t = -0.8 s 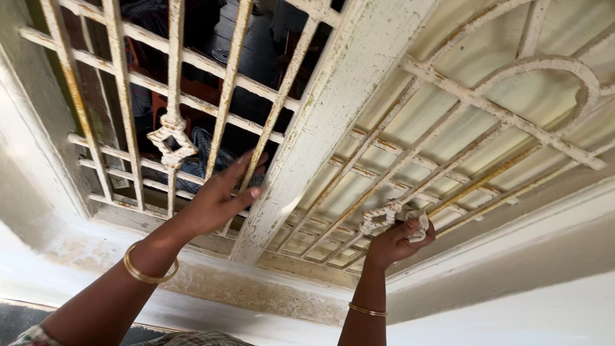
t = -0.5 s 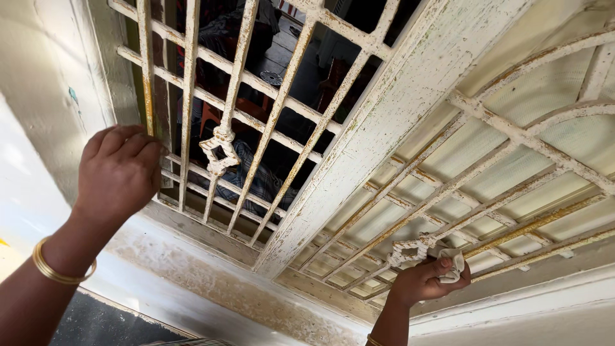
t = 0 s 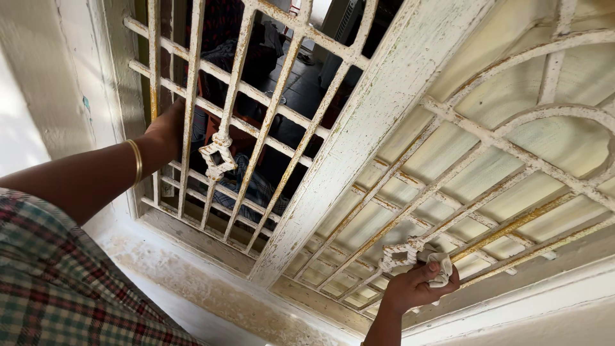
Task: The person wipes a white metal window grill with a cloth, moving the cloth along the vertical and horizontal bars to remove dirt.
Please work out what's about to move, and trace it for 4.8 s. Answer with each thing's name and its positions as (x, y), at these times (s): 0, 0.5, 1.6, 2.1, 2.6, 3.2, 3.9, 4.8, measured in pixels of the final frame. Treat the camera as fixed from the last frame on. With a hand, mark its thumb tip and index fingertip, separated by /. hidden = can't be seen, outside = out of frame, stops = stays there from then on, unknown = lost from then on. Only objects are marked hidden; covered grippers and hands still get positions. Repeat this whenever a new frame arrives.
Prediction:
crumpled off-white cloth: (439, 269) (439, 271) (444, 262) (445, 262) (448, 260) (449, 260) (440, 271) (444, 269)
frosted glass window shutter: (173, 86) (178, 78) (230, 119) (249, 130) (259, 136) (257, 137) (247, 147) (253, 151)
left hand: (164, 150)/(179, 135) (177, 137)/(178, 130) (171, 146)/(191, 132) (187, 154)/(200, 138) (185, 160)/(200, 145) (179, 162)/(193, 151) (191, 124)/(186, 142) (202, 155)/(197, 145)
right hand: (439, 266)/(450, 265) (439, 270)/(453, 270) (443, 258)/(455, 256) (444, 259)/(454, 256) (447, 256)/(458, 254) (447, 257)/(458, 256) (438, 268)/(454, 270) (441, 265)/(456, 266)

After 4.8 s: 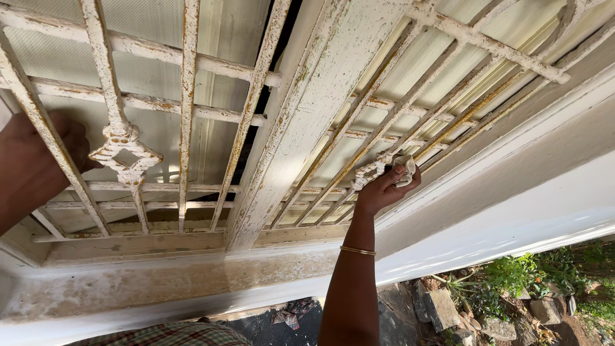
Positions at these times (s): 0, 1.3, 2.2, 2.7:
frosted glass window shutter: (154, 120) (117, 103) (162, 93) (139, 96)
left hand: (81, 151)/(62, 140) (247, 156)/(196, 110) (247, 143)/(208, 114) (237, 148)/(196, 117)

